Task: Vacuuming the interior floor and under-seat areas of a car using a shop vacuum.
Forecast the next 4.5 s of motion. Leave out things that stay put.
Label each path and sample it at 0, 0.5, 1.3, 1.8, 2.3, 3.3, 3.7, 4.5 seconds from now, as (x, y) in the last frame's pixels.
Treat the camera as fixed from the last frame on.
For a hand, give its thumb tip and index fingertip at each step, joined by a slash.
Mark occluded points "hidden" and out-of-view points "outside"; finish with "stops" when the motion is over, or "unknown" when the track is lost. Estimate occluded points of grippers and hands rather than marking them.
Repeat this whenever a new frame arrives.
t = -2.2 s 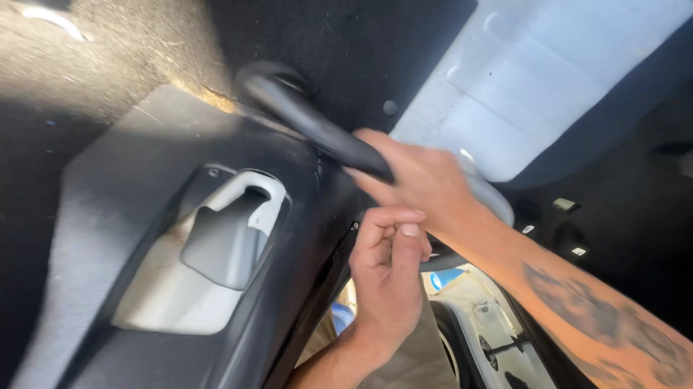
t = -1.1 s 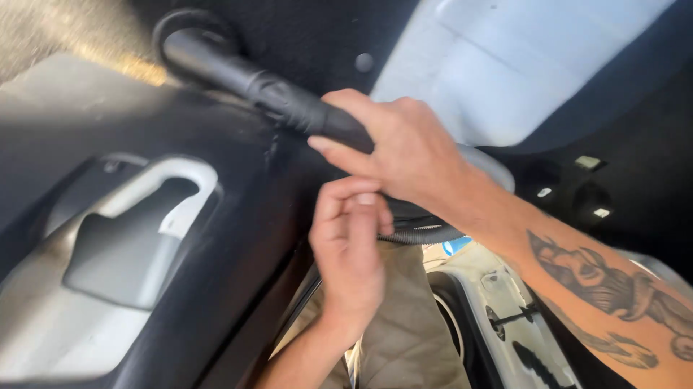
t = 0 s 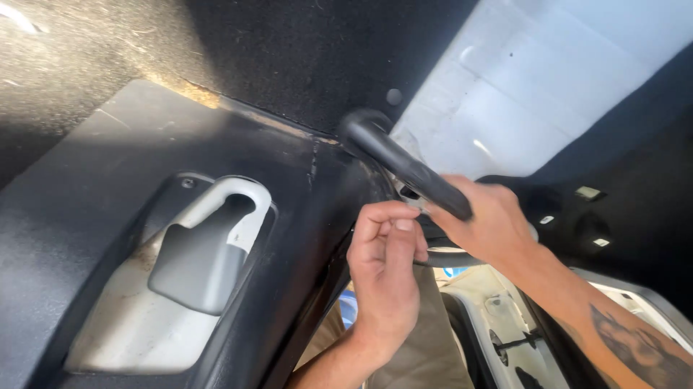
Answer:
black vacuum wand with round nozzle and grey hose: (403, 164) (336, 133) (549, 156) (583, 73) (636, 97) (659, 145) outside (485, 95)
left hand: (399, 219)/(406, 213) (399, 213)/(406, 208) (414, 213)/(415, 201) (426, 157)/(428, 140) (409, 94)/(432, 90) (385, 93)/(394, 74) (402, 78)/(432, 55) (408, 133)/(400, 124)
right hand: (412, 199)/(413, 175) (384, 187)/(387, 166) (519, 85)/(520, 99) (567, 46)/(563, 66) (616, 115)/(612, 108) (646, 164)/(649, 132) (687, 148)/(678, 123) (502, 134)/(505, 106)

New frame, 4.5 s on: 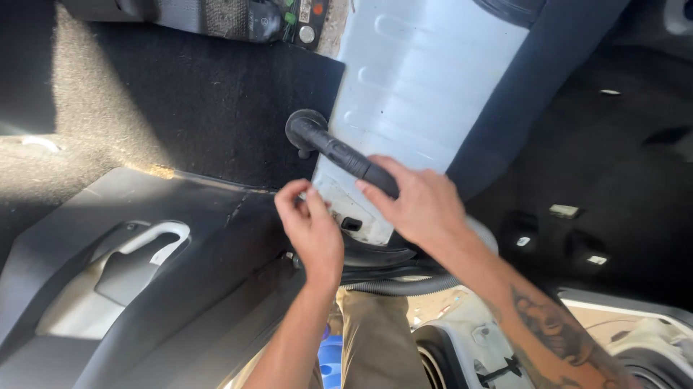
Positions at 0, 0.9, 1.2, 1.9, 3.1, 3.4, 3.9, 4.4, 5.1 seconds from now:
black vacuum wand with round nozzle and grey hose: (346, 158) (176, 129) (160, 184) (212, 209) (231, 117) (294, 135) (279, 115) (270, 105) (133, 72)
left hand: (312, 188)/(307, 183) (360, 304)/(358, 298) (338, 301)/(336, 298) (337, 286)/(329, 261) (363, 161)/(362, 149) (410, 186)/(398, 164) (395, 165)/(379, 144) (364, 145)/(347, 130) (287, 116)/(287, 116)
right hand: (359, 183)/(371, 161) (192, 167)/(221, 148) (184, 215)/(205, 192) (212, 235)/(231, 215) (217, 160)/(255, 153) (267, 169)/(297, 151) (258, 148)/(290, 141) (238, 139)/(272, 125) (133, 115)/(189, 105)

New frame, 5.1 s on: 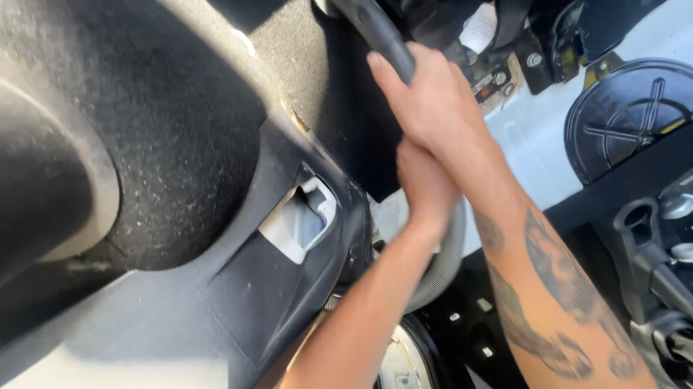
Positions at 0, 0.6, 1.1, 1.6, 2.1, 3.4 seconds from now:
black vacuum wand with round nozzle and grey hose: (379, 30) (394, 101) (385, 143) (366, 155) (376, 165) (425, 130)
left hand: (463, 140)/(447, 136) (465, 206)/(451, 199) (452, 264)/(451, 252) (444, 260)/(440, 238) (447, 240)/(448, 225) (458, 185)/(440, 182)
right hand: (380, 67)/(404, 85) (387, 137)/(408, 146) (380, 178)/(401, 187) (368, 195)/(389, 194) (387, 201)/(408, 195) (432, 32)/(447, 19)

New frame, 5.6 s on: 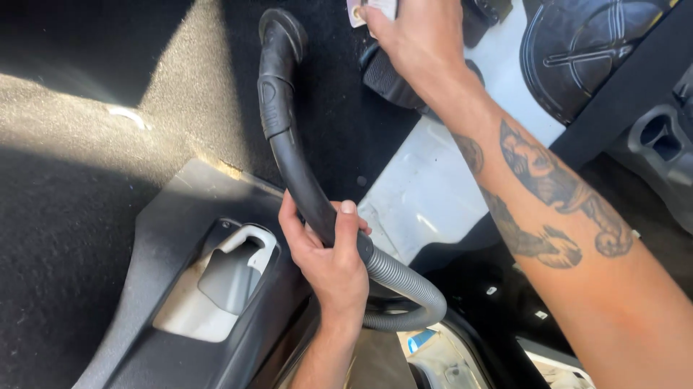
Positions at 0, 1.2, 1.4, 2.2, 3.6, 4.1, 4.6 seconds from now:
black vacuum wand with round nozzle and grey hose: (284, 140) (293, 137) (301, 141) (366, 90) (389, 48) (345, 86) (393, 53)
left hand: (349, 201)/(303, 178) (350, 200)/(306, 178) (358, 198)/(319, 179) (380, 169)/(357, 94) (382, 128)/(355, 52) (360, 164)/(330, 80) (384, 146)/(354, 62)

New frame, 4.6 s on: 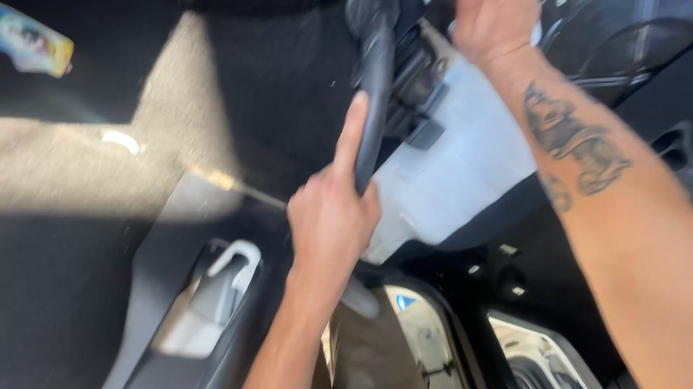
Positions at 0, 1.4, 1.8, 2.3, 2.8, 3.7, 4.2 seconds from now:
black vacuum wand with round nozzle and grey hose: (374, 97) (388, 77) (373, 95) (336, 124) (368, 14) (332, 83) (298, 102)
left hand: (361, 187)/(334, 105) (363, 186)/(352, 98) (361, 192)/(350, 115) (354, 191)/(330, 123) (357, 147)/(328, 66) (351, 167)/(314, 95) (346, 160)/(293, 103)

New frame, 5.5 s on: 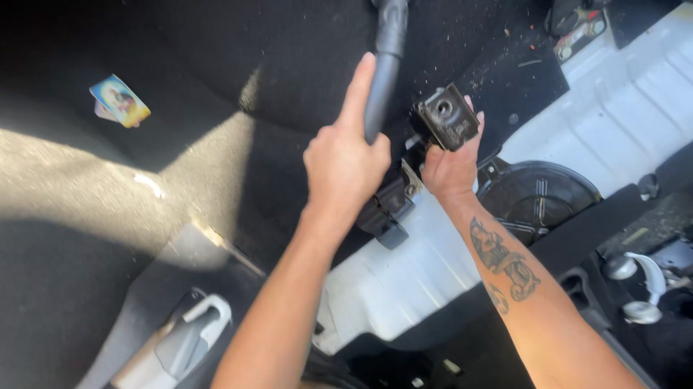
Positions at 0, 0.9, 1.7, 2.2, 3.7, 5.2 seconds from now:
black vacuum wand with round nozzle and grey hose: (388, 59) (302, 97) (270, 125) (301, 157) (392, 138) (314, 226)
left hand: (365, 152)/(338, 74) (328, 168)/(280, 111) (314, 168)/(261, 106) (332, 213)/(282, 166) (368, 202)/(358, 129) (339, 277)/(299, 229)
right hand: (434, 137)/(435, 105) (435, 137)/(435, 104) (431, 140)/(434, 108) (436, 145)/(440, 121) (433, 142)/(434, 110) (436, 140)/(440, 108)

